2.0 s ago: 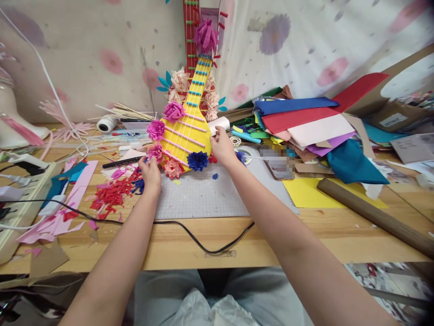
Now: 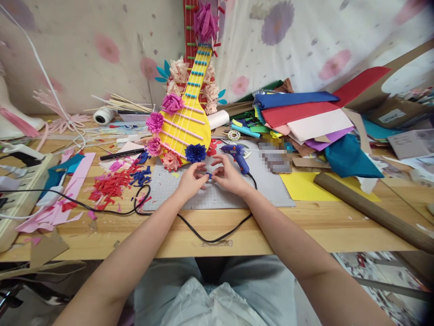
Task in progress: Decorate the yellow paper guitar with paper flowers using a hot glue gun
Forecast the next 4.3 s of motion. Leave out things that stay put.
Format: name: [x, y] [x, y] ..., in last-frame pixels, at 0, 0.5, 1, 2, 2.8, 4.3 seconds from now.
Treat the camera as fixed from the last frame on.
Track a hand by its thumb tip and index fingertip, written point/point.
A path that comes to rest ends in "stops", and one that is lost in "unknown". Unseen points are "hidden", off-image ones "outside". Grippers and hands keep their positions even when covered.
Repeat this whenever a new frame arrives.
blue hot glue gun: [237, 153] [237, 153] [234, 157] [229, 163] [228, 162] [236, 151]
small blue paper piece: [210, 176] [208, 175] [206, 172] [202, 172] [203, 172] [199, 163]
left hand: [210, 177]/[207, 167] [209, 178]/[208, 176] [207, 174]/[205, 174] [203, 173]/[201, 172] [203, 173]/[202, 173] [198, 165]/[197, 165]

